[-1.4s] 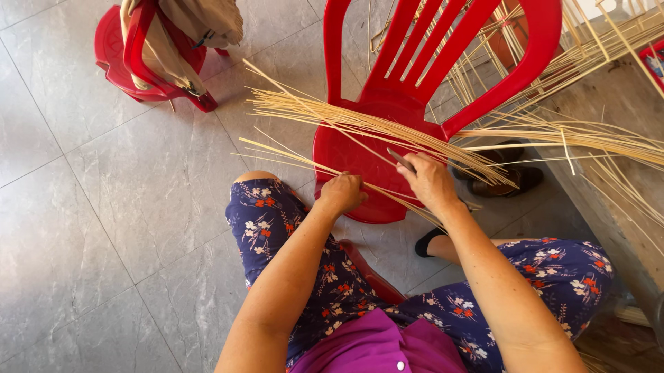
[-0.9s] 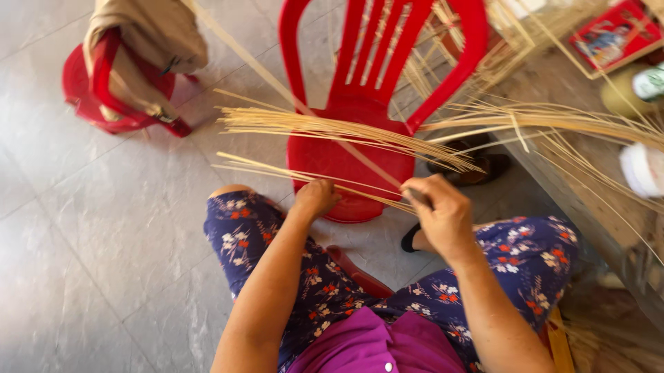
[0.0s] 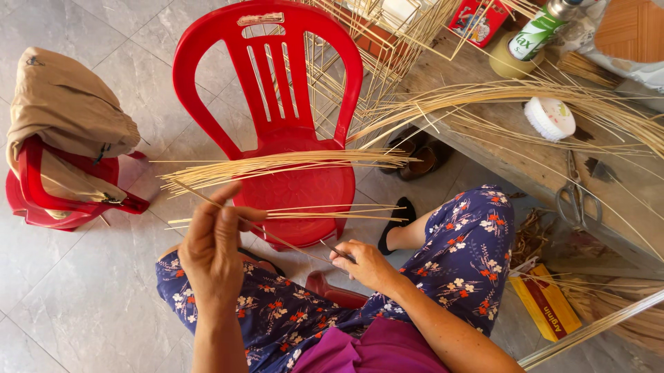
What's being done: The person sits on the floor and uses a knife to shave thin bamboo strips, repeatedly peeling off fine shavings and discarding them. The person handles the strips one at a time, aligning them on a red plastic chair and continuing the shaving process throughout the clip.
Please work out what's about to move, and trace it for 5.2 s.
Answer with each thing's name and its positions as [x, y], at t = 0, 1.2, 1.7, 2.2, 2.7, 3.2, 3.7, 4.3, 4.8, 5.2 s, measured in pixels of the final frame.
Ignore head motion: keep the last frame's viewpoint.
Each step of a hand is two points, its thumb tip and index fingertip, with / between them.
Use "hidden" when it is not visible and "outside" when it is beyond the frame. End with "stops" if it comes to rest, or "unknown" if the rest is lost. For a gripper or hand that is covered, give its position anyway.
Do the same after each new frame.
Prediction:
black-handled knife: [344, 256] [368, 278] [367, 280] [368, 282] [366, 279] [370, 278] [372, 290] [370, 279] [364, 282] [360, 284]
thin bamboo strip: [254, 226] [345, 245] [345, 249] [347, 249] [342, 246] [347, 247] [328, 239] [335, 207] [310, 185] [278, 170]
left hand: [229, 207]/[235, 186] [348, 258]/[343, 230] [347, 259]/[344, 229] [338, 258]/[345, 230] [338, 256]/[343, 236] [342, 258]/[342, 241] [335, 241]/[326, 237] [316, 232]/[306, 196] [311, 213]/[315, 208] [272, 180]/[278, 175]
right hand: [336, 262]/[336, 260] [374, 269]/[351, 234] [372, 272]/[352, 237] [374, 268]/[353, 238] [369, 264]/[348, 239] [368, 262]/[348, 240] [353, 263]/[336, 251] [343, 250]/[333, 239] [335, 255]/[327, 245] [334, 265]/[328, 257]

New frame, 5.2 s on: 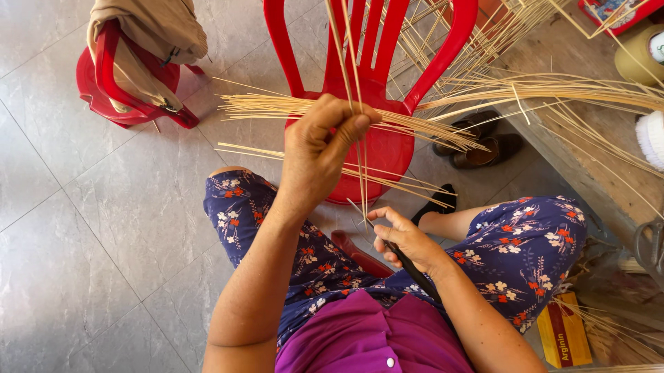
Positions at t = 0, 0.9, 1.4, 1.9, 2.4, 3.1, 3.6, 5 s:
black-handled knife: [397, 253] [417, 255] [429, 256] [461, 239] [573, 239] [592, 266] [475, 251] [445, 264]
thin bamboo strip: [357, 114] [251, 110] [326, 133] [365, 161] [405, 177] [489, 261] [440, 218] [428, 220]
left hand: [367, 120]/[374, 116] [221, 70]/[228, 63] [291, 99]/[293, 98] [301, 113]/[271, 111] [297, 146]/[299, 148] [434, 257]/[444, 231] [429, 235]/[439, 208] [419, 229]/[430, 204]
right hand: [376, 228]/[370, 218] [398, 234]/[392, 232] [414, 230]/[407, 229] [458, 217]/[449, 214] [584, 230]/[572, 240] [567, 267]/[573, 268] [489, 236]/[463, 206] [456, 248]/[435, 214]

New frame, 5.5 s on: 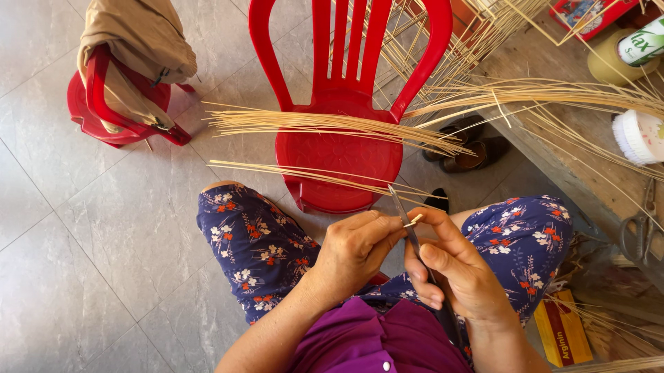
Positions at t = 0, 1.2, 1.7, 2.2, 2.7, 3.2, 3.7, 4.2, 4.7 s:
black-handled knife: [423, 264] [410, 256] [393, 254] [400, 263] [396, 264] [393, 260] [379, 185] [375, 164] [400, 172]
thin bamboo strip: [409, 224] [396, 186] [371, 128] [329, 108] [265, 94] [332, 130] hidden hidden hidden
thin bamboo strip: hidden hidden hidden hidden hidden hidden [326, 175] [331, 155] [339, 160]
left hand: [402, 232]/[403, 221] [398, 199]/[400, 192] [377, 148]/[376, 143] [313, 107]/[326, 102] [241, 82]/[255, 73] [308, 112]/[315, 118] [319, 138]/[322, 142] [346, 194]/[339, 192] [325, 148]/[334, 150]
right hand: [433, 246]/[412, 216] [398, 222]/[387, 201] [377, 234]/[370, 225] [380, 242]/[375, 237] [378, 245]/[373, 240] [376, 242]/[371, 237] [372, 185]/[375, 174] [368, 166]/[373, 165] [389, 175]/[394, 171]

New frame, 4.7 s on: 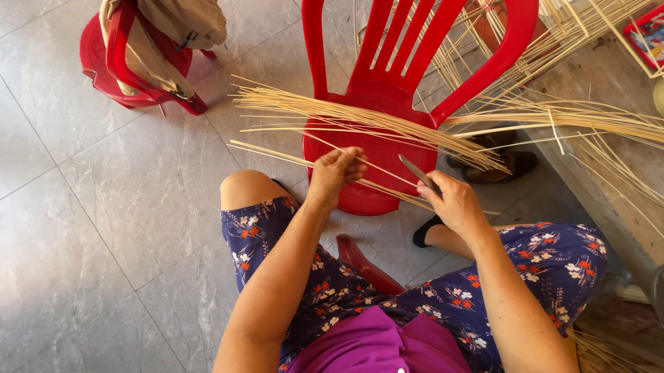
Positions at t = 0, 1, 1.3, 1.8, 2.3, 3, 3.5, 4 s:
black-handled knife: [432, 185] [424, 160] [385, 178] [399, 169] [425, 209] [455, 276] [501, 306] [498, 310]
thin bamboo strip: [368, 164] [351, 114] hidden hidden hidden hidden hidden hidden
wider bamboo strip: [348, 177] [348, 177] [345, 170] [354, 161] [337, 158] [445, 305] [564, 369] [565, 370]
left hand: [353, 148]/[361, 150] [361, 197]/[351, 191] [359, 194]/[351, 183] [362, 191]/[350, 182] [343, 161]/[349, 145] [421, 206]/[432, 179] [463, 271]/[481, 233] [467, 278]/[485, 241]
right hand: [419, 187]/[424, 183] [413, 161]/[418, 155] [377, 183]/[382, 180] [390, 173]/[395, 170] [413, 214]/[414, 209] [447, 241]/[429, 228] [526, 288]/[495, 224] [519, 294]/[489, 238]

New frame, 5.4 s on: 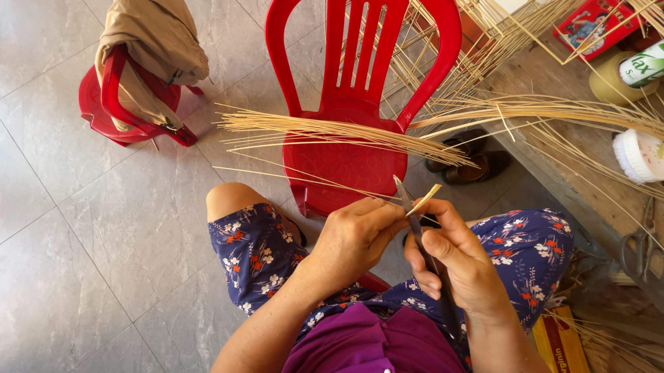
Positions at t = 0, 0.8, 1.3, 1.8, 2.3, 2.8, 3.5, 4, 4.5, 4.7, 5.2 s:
black-handled knife: [430, 259] [399, 270] [401, 274] [407, 275] [403, 261] [431, 197] [406, 200] [357, 181] [363, 176] [377, 173] [405, 224]
wider bamboo strip: [411, 211] [372, 156] [305, 133] [267, 142] [336, 88] [337, 129] [342, 135] hidden hidden hidden hidden
very thin bamboo strip: hidden hidden hidden hidden [337, 180] [337, 180] [337, 180] [331, 178] [334, 175] [346, 190] [312, 160]
left hand: [405, 223]/[407, 211] [364, 109]/[368, 120] outside/[225, 65] outside/[118, 50] outside [214, 111]/[223, 113] [248, 118]/[244, 118] [273, 122]/[271, 116] [302, 164]/[297, 162] [316, 168]/[313, 161] [283, 131]/[291, 115]
right hand: [431, 230]/[411, 209] [377, 238]/[367, 230] [374, 247]/[369, 242] [381, 251]/[379, 248] [381, 242]/[371, 232] [419, 166]/[411, 165] [382, 186]/[381, 192] [347, 181]/[355, 180] [356, 177]/[363, 175] [368, 176]/[377, 175] [391, 225]/[392, 225]

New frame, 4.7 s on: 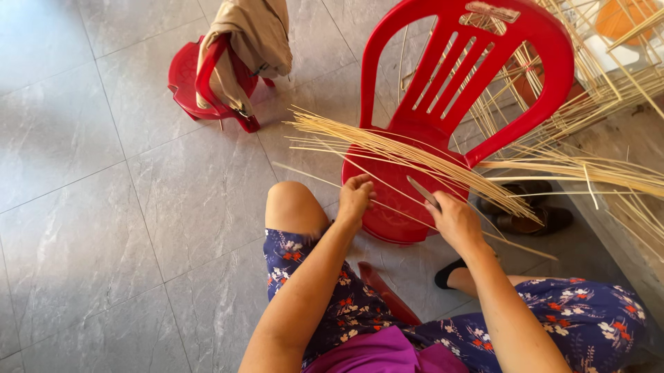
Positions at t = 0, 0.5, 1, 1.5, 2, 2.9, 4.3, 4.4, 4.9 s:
black-handled knife: [436, 204] [456, 263] [467, 296] [540, 329] [537, 329] [532, 331] [525, 329] [516, 329] [492, 329]
very thin bamboo strip: [399, 212] [386, 181] [417, 239] [504, 280] [532, 278] [535, 276] [520, 275] [514, 270] [507, 255]
left hand: [372, 182]/[369, 175] [371, 148]/[382, 134] [411, 193]/[419, 150] [486, 281]/[515, 237] [490, 294]/[528, 252] [488, 286]/[525, 253] [484, 283]/[497, 264] [485, 279]/[493, 267] [511, 269]/[506, 247]
right hand: [426, 205]/[435, 206] [442, 261]/[441, 260] [445, 282]/[438, 274] [574, 321]/[547, 256] [564, 318]/[541, 256] [559, 322]/[539, 260] [546, 307]/[525, 259] [535, 302]/[509, 258] [495, 283]/[472, 251]

